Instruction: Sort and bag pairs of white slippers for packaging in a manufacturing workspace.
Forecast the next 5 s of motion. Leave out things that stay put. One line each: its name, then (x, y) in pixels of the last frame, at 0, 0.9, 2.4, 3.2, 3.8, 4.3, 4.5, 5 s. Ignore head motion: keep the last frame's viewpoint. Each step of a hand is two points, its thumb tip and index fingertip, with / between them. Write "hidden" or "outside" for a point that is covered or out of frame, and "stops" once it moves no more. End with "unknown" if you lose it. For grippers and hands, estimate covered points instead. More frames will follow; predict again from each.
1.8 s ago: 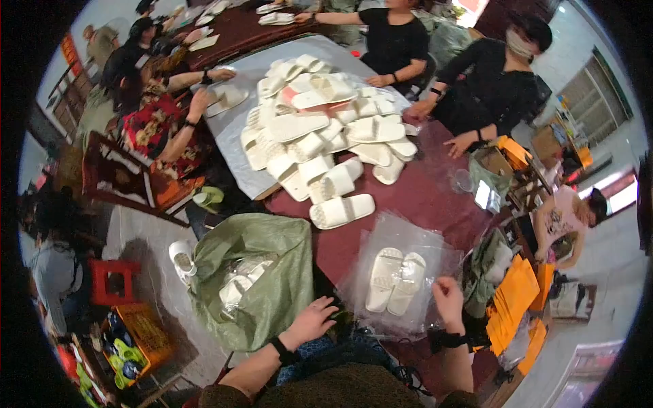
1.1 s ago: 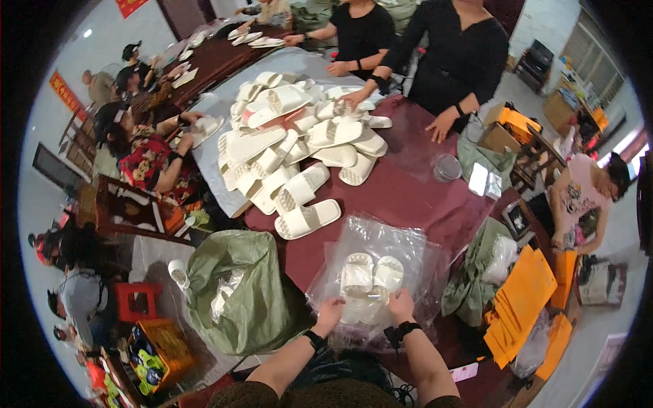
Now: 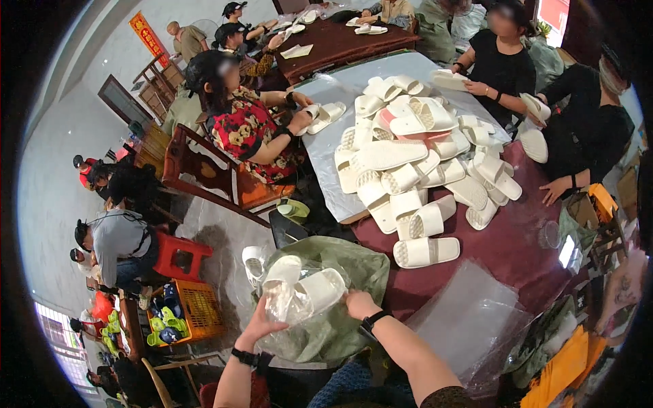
pair of white slippers in a clear bag: (303, 289) (334, 310) stops
pair of white slippers: (425, 237) (432, 234) (467, 329) (467, 315) (472, 326) (476, 326) (490, 343) (436, 368)
clear plastic bag: hidden (466, 313) (466, 313) (466, 313) (466, 313) (466, 313) (462, 308) (470, 297)
left hand: (285, 321)/(271, 292) (412, 263)/(421, 238) (449, 328)/(455, 328) (419, 350)/(432, 327) (430, 342)/(439, 331) (419, 349)/(439, 335) (429, 344)/(440, 335) (442, 336)/(442, 333)
right hand: (346, 304)/(342, 295) (439, 347)/(462, 331) (483, 354)/(486, 350) (473, 324)/(475, 319) (470, 331)/(475, 328) (474, 329)/(475, 329) (492, 350)/(488, 350) (435, 382)/(442, 373)

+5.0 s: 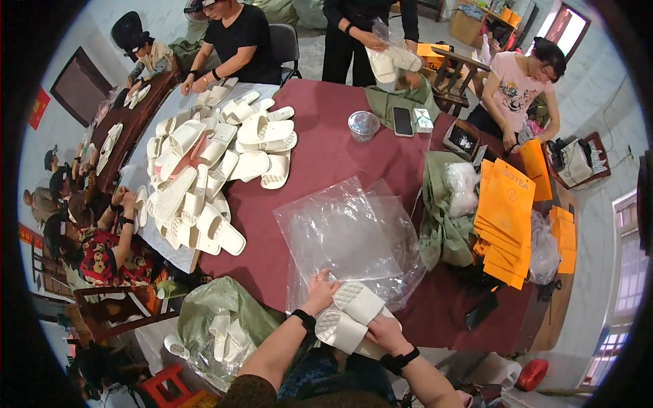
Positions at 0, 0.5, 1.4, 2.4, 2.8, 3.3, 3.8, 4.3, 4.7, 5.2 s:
pair of white slippers: (353, 319) (380, 321) (370, 322) (374, 329) (366, 308) (354, 262) (347, 256) (349, 253) (340, 253) (210, 337)
clear plastic bag: (337, 237) (342, 249) (344, 251) (347, 250) (344, 256) (347, 262) (348, 261) (350, 258) (345, 257) (220, 342)
left hand: (342, 287)/(343, 283) (344, 297)/(343, 285) (343, 292)/(343, 284) (341, 293)/(339, 289) (353, 304)/(351, 300) (365, 329)/(365, 326) (334, 293)/(314, 291) (336, 284)/(338, 296) (333, 291)/(334, 288) (215, 373)/(220, 367)
right hand: (367, 331)/(365, 319) (387, 327)/(390, 320) (368, 330)/(375, 326) (373, 336)/(379, 334) (362, 314)/(367, 310) (354, 273)/(359, 272) (374, 301)/(373, 307) (360, 278)/(363, 277) (374, 273)/(378, 268) (376, 278)/(383, 270)

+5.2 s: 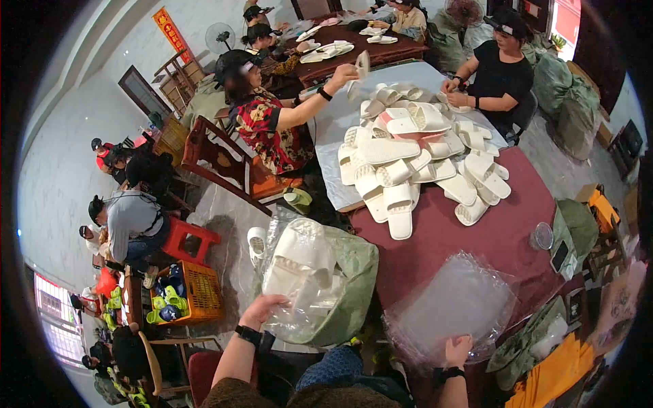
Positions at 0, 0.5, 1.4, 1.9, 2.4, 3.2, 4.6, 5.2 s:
pair of white slippers: (299, 265) (320, 275) (307, 271) stops
clear plastic bag: (298, 273) (319, 279) (301, 277) stops
pair of white slippers: (394, 207) (394, 207) (395, 210) (403, 210) (454, 330) (459, 323) (465, 334) (482, 358)
clear plastic bag: (451, 309) (451, 309) (451, 309) (451, 309) (451, 309) (451, 309) (448, 282) (442, 294)
left hand: (283, 297)/(289, 295) (318, 291)/(310, 276) (388, 212)/(373, 207) (384, 221)/(384, 211) (441, 316)/(443, 311) (421, 330)/(425, 307) (436, 278)/(444, 265) (422, 334)/(434, 325)
right hand: (451, 341)/(461, 340) (449, 338)/(461, 335) (437, 342)/(459, 336) (438, 342)/(456, 336) (460, 328)/(458, 323) (437, 335)/(457, 337) (457, 343)/(465, 344) (481, 365)/(484, 364)

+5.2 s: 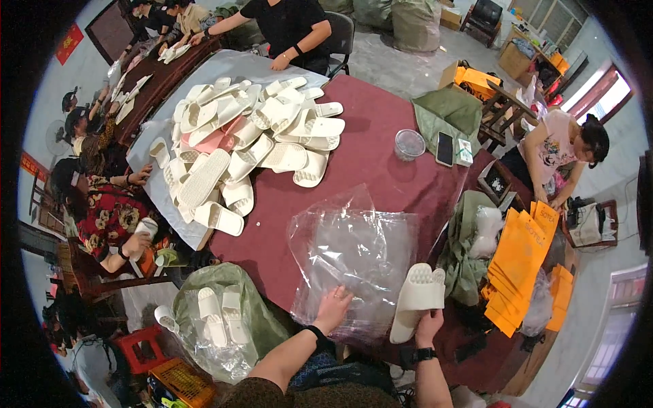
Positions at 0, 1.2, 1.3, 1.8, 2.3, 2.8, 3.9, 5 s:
pair of white slippers: (419, 300) (383, 300) (379, 304) (382, 302) (376, 307) (379, 299) (369, 281) (375, 269)
clear plastic bag: (342, 260) (327, 254) (325, 256) (329, 259) (332, 260) (365, 256) (370, 277) (371, 274)
left hand: (348, 309)/(352, 294) (339, 296)/(343, 291) (338, 296)/(342, 290) (338, 304)/(346, 296) (356, 298)/(358, 283) (359, 305)/(368, 288) (380, 333)/(403, 313) (350, 294)/(333, 284)
right hand: (426, 303)/(431, 298) (379, 307)/(386, 302) (375, 312)/(381, 302) (377, 308)/(386, 304) (366, 320)/(373, 309) (378, 304)/(384, 301) (377, 288)/(376, 286) (403, 294)/(405, 293)

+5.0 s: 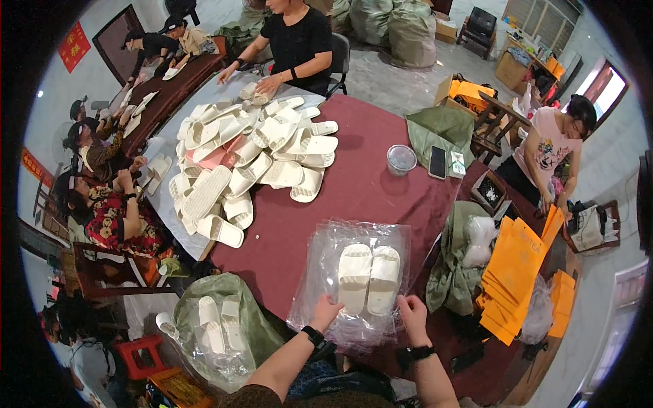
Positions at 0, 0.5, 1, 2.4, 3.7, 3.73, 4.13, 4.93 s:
pair of white slippers: (368, 279) (356, 282) (268, 296) (212, 311) stops
clear plastic bag: (365, 285) (355, 285) (264, 306) (209, 317) stops
pair of white slippers: (206, 193) (206, 193) (206, 193) (206, 193) (244, 228) (254, 237) (367, 267) (359, 264)
left hand: (347, 305)/(331, 296) (352, 304)/(353, 307) (273, 333)/(270, 321) (241, 289)/(231, 277) (208, 222)/(206, 215) (218, 226)/(216, 219) (317, 258)/(321, 254) (338, 324)/(339, 295)
right hand: (396, 304)/(399, 303) (367, 308)/(371, 302) (369, 313)/(378, 295) (364, 312)/(376, 294) (360, 315)/(370, 300) (360, 315)/(370, 301) (361, 305)/(367, 296) (370, 297)/(376, 291)

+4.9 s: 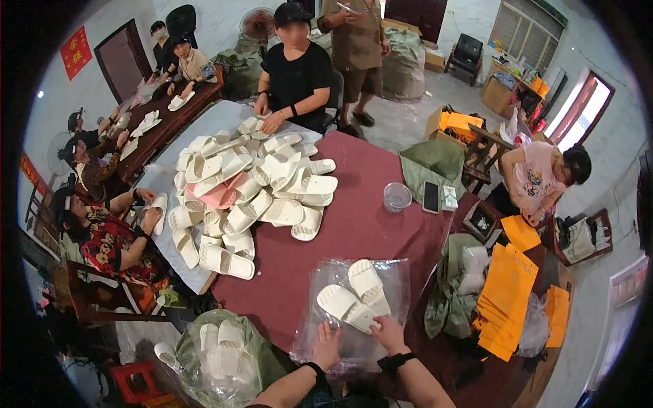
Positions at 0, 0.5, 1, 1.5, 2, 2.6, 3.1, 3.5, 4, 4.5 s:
pair of white slippers: (357, 299) (354, 299) (390, 284) (386, 283) (387, 281) (385, 282) (357, 307) (364, 307) stops
right hand: (370, 329)/(376, 323) (349, 322)/(359, 300) (399, 291)/(391, 296) (392, 292)/(400, 291) (373, 290)/(392, 279) (392, 286)/(396, 279) (364, 317)/(376, 306) (364, 313)/(370, 310) stops

